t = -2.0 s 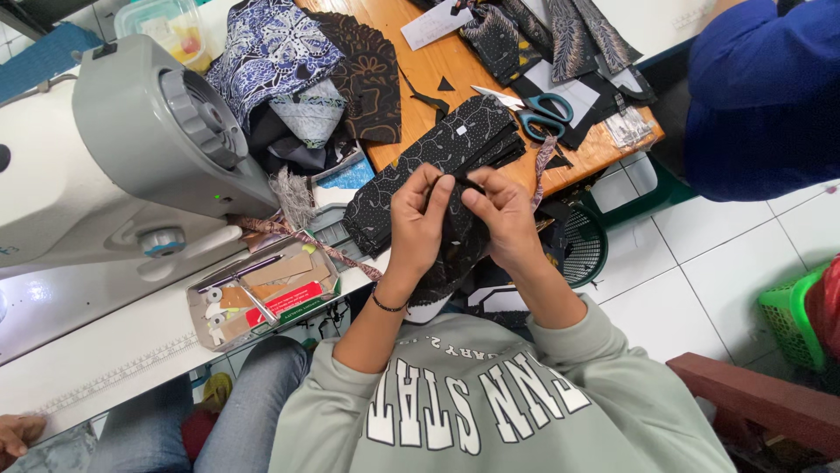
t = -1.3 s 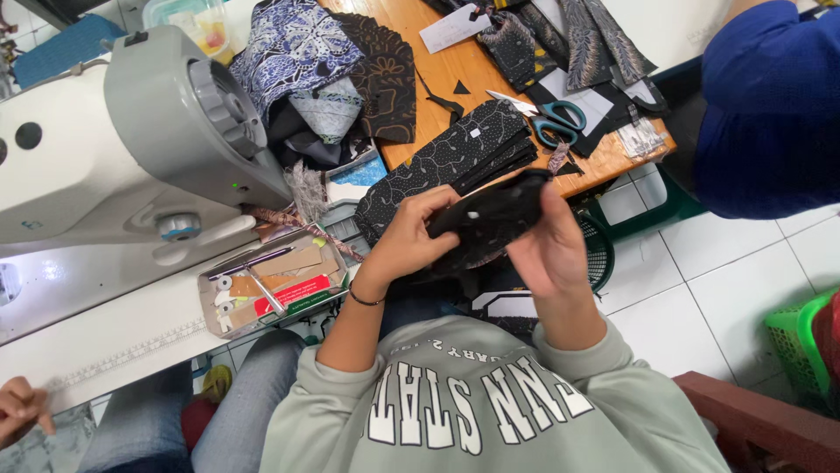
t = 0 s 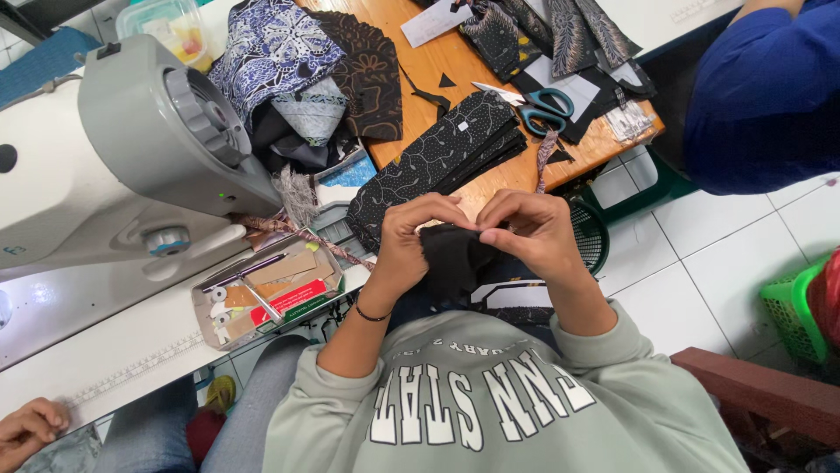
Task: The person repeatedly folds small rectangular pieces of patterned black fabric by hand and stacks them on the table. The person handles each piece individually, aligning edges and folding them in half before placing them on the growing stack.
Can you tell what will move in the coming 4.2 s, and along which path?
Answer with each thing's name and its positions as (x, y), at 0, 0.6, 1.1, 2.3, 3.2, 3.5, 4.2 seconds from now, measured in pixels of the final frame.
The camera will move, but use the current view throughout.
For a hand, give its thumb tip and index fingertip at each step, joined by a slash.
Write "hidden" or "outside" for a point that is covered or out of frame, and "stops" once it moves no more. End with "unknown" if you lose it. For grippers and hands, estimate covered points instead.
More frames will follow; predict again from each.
black patterned fabric piece: (453, 258) (449, 252) (471, 232) (450, 229) (454, 231) (428, 203) (442, 192)
left hand: (466, 241)/(466, 229) (450, 221)/(449, 211) (457, 228)/(458, 222) (424, 203)/(427, 194) (438, 211)/(433, 212) (317, 183)/(323, 194) (345, 226)/(340, 229)
right hand: (484, 240)/(485, 231) (476, 228)/(485, 213) (494, 194)/(490, 191) (457, 193)/(463, 188) (449, 212)/(458, 202) (487, 203)/(493, 193) (528, 136)/(540, 135)

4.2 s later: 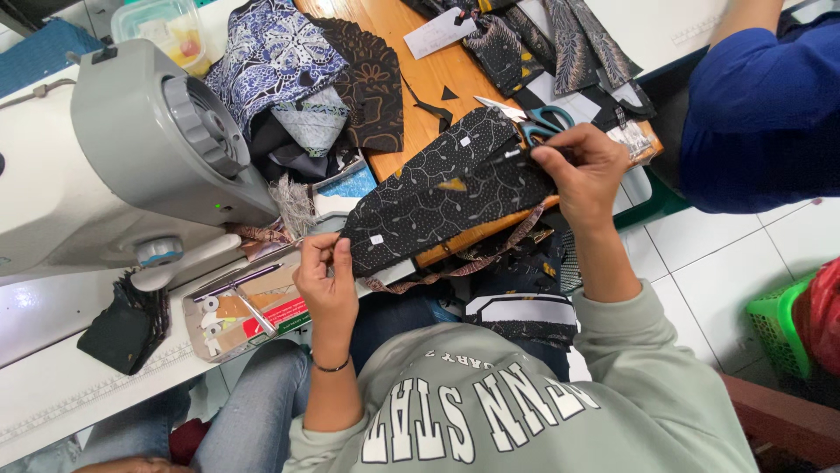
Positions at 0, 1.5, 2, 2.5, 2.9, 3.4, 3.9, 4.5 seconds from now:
black patterned fabric piece: (446, 204) (495, 261) (481, 253) (470, 272) (482, 288) (498, 299) (499, 307) (511, 323)
left hand: (347, 234)/(342, 237) (469, 236)/(465, 230) (474, 237)/(462, 187) (474, 247)/(473, 208) (476, 253)/(493, 256) (514, 260)/(529, 261) (519, 266)/(534, 260) (512, 263)/(537, 270)
right hand: (534, 150)/(546, 151) (498, 236)/(507, 232) (484, 229)/(482, 208) (487, 247)/(488, 240) (505, 263)/(504, 253) (517, 284)/(512, 270) (517, 283)/(515, 271) (521, 302)/(518, 293)

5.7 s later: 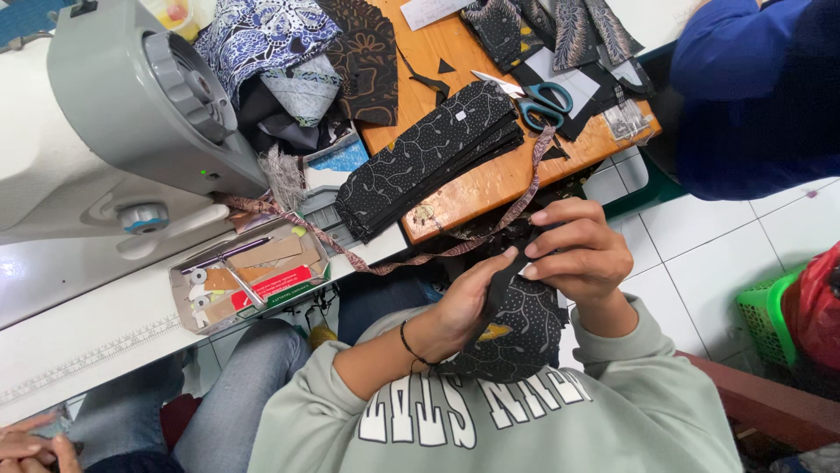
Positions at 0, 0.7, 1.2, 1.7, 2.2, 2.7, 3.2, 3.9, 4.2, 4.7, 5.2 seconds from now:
black patterned fabric piece: (516, 326) (518, 306) (484, 278) (512, 228) (503, 217) (498, 207) (503, 200) (456, 153) (427, 146) stops
black patterned fabric piece: (517, 292) (517, 292) (517, 292) (517, 292) (517, 292) (517, 292) (517, 292) (517, 292) (517, 292) (517, 292) (499, 294)
left hand: (506, 252)/(529, 263) (503, 254)/(538, 258) (501, 246)/(526, 250) (483, 229)/(497, 222) (488, 221)/(501, 216) (476, 224)/(490, 210) (474, 226)/(490, 214) (394, 190)/(384, 172) (372, 174)/(353, 158) (318, 203)/(317, 177) (356, 213)/(346, 185)
right hand: (520, 274)/(528, 265) (621, 249)/(623, 239) (521, 225)/(550, 117) (552, 169)/(604, 105) (511, 217)/(513, 204) (510, 207)/(512, 195) (520, 185)/(545, 108) (538, 106)/(545, 88) (489, 84)/(496, 64) (518, 239)/(515, 230) (513, 304)/(511, 278)

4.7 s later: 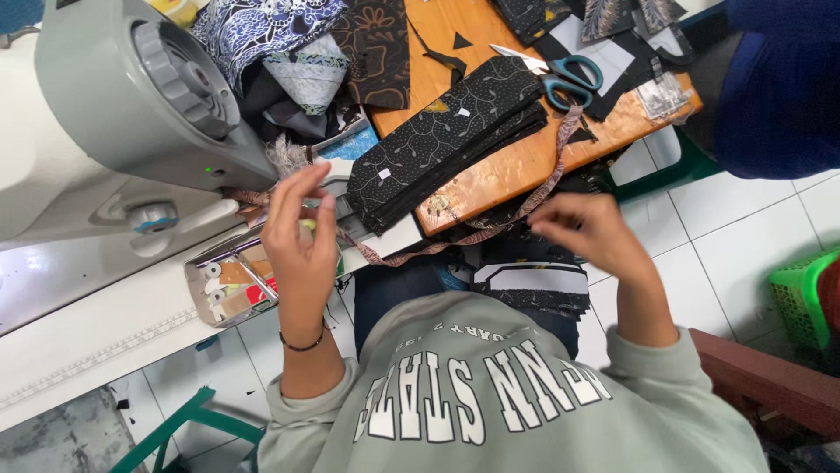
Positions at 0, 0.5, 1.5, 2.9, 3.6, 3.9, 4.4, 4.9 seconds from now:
black patterned fabric piece: (530, 284) (518, 286) (585, 270) (541, 284) (473, 304) (485, 289) (485, 309) (511, 291)
left hand: (329, 199)/(327, 172) (369, 207)/(358, 180) (514, 278)/(512, 256) (485, 237)/(506, 221) (488, 253)/(502, 235) (498, 244)/(492, 234) (492, 264)/(492, 260) (487, 212)/(480, 237)
right hand: (539, 231)/(535, 221) (531, 295)/(529, 268) (570, 260)/(578, 237) (517, 243)/(519, 240) (515, 236)/(514, 231) (501, 262)/(501, 232) (520, 260)/(512, 249) (520, 221)/(505, 231)

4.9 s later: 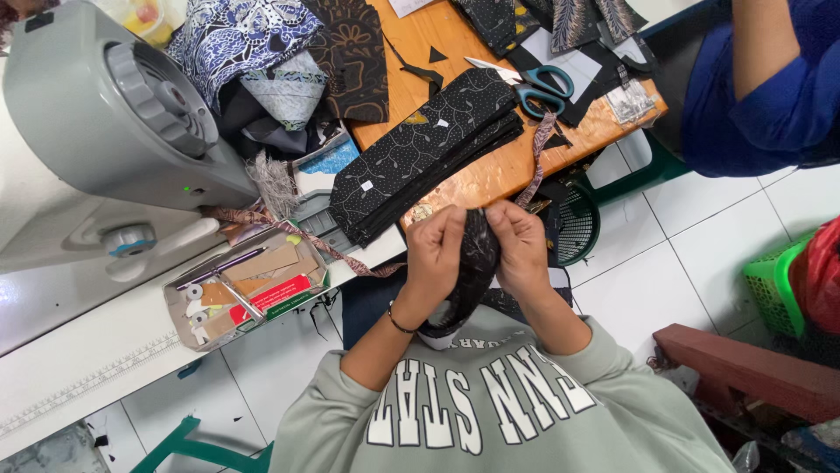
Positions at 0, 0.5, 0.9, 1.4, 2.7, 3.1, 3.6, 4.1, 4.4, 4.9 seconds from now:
black patterned fabric piece: (466, 273) (490, 258) (489, 273) (466, 271) (460, 228) (510, 275) (447, 252) (444, 249) (453, 224) (461, 218)
left hand: (459, 210)/(454, 235) (488, 259)/(486, 230) (438, 193)/(413, 171) (469, 239)/(470, 223) (459, 199)/(442, 187) (468, 236)/(479, 231) (408, 201)/(432, 199) (375, 184)/(402, 157) (390, 188)/(403, 176) (411, 197)/(416, 207)
right hand: (493, 217)/(480, 228) (542, 198)/(524, 206) (622, 359)/(613, 362) (483, 229)/(486, 221) (455, 249)/(482, 225) (510, 210)/(502, 207) (489, 250)/(488, 252) (451, 251)/(437, 251) (500, 206)/(484, 197) (498, 210)/(499, 216)

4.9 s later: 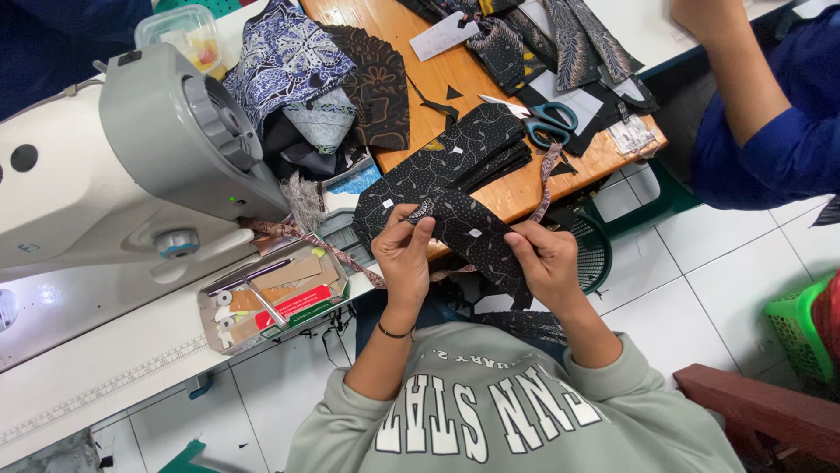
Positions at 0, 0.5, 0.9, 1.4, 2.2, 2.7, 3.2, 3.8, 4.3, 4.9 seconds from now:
black patterned fabric piece: (475, 239) (485, 246) (477, 243) (452, 196) (437, 178) stops
black patterned fabric piece: (514, 313) (514, 313) (514, 313) (514, 313) (514, 313) (507, 310) (504, 307) (500, 299) (499, 307) (483, 306)
left hand: (430, 220)/(434, 229) (438, 230)/(435, 214) (415, 220)/(414, 220) (348, 223)/(347, 223) (410, 270)/(409, 259) (487, 331)/(490, 293) (491, 319)/(491, 289) (498, 291)/(504, 261) (474, 285)/(489, 269) (481, 278)/(484, 263)
right hand: (510, 233)/(511, 240) (505, 240)/(512, 229) (500, 247)/(514, 232) (552, 161)/(550, 174) (523, 265)/(521, 256) (524, 327)/(522, 295) (518, 309)/(521, 302) (514, 293)/(523, 293) (512, 292)/(515, 284) (494, 293)/(496, 261)

